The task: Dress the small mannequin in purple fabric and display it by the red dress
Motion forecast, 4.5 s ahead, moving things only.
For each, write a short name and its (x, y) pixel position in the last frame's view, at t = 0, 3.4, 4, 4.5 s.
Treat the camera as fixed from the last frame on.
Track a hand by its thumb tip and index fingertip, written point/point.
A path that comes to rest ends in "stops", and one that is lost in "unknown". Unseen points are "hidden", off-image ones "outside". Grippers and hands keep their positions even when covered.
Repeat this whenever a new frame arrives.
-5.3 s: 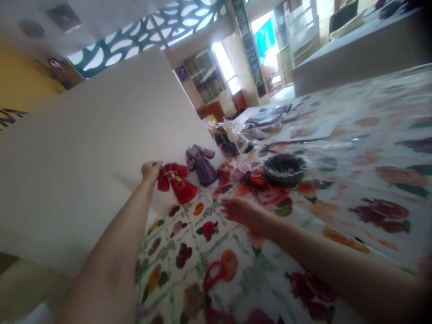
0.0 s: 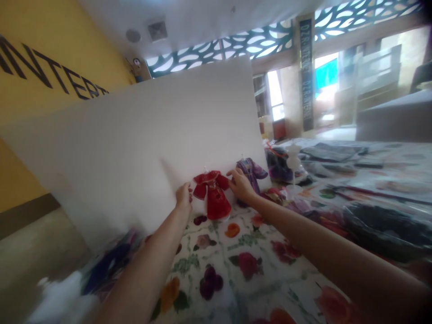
left hand: (188, 181)/(189, 183) outside unknown
right hand: (231, 182)/(227, 178) (306, 267)/(302, 265) (317, 259)/(316, 257) unknown

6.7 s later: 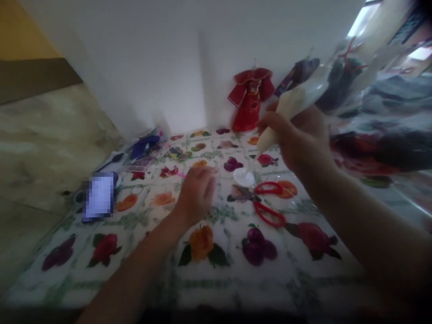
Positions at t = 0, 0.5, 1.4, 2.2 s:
small white mannequin: (292, 105) (314, 96) (301, 109) (272, 141)
left hand: (215, 179)/(221, 175) (221, 181)/(220, 167) (216, 217)/(212, 190) (207, 209)/(206, 186)
right hand: (265, 117)/(270, 110) (276, 113)/(283, 107) (273, 114)/(272, 111) (245, 149)/(245, 146)

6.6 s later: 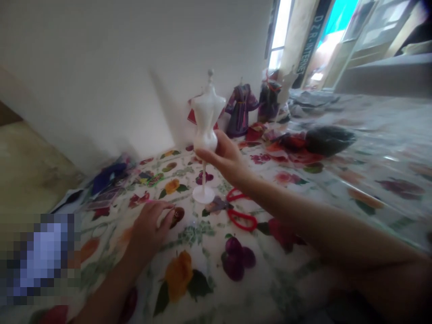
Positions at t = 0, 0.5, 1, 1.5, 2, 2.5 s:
small white mannequin: (206, 129) (219, 92) (198, 134) (166, 135) (183, 131) (194, 132)
left hand: (172, 210)/(173, 208) (173, 214)/(177, 210) (174, 215)/(177, 211) (156, 207)/(161, 202) (185, 228)/(183, 206) (184, 244)/(184, 217)
right hand: (196, 151)/(202, 142) (207, 119)/(215, 114) (191, 148)/(199, 143) (156, 156)/(170, 146) (176, 154)/(182, 142) (188, 153)/(193, 146)

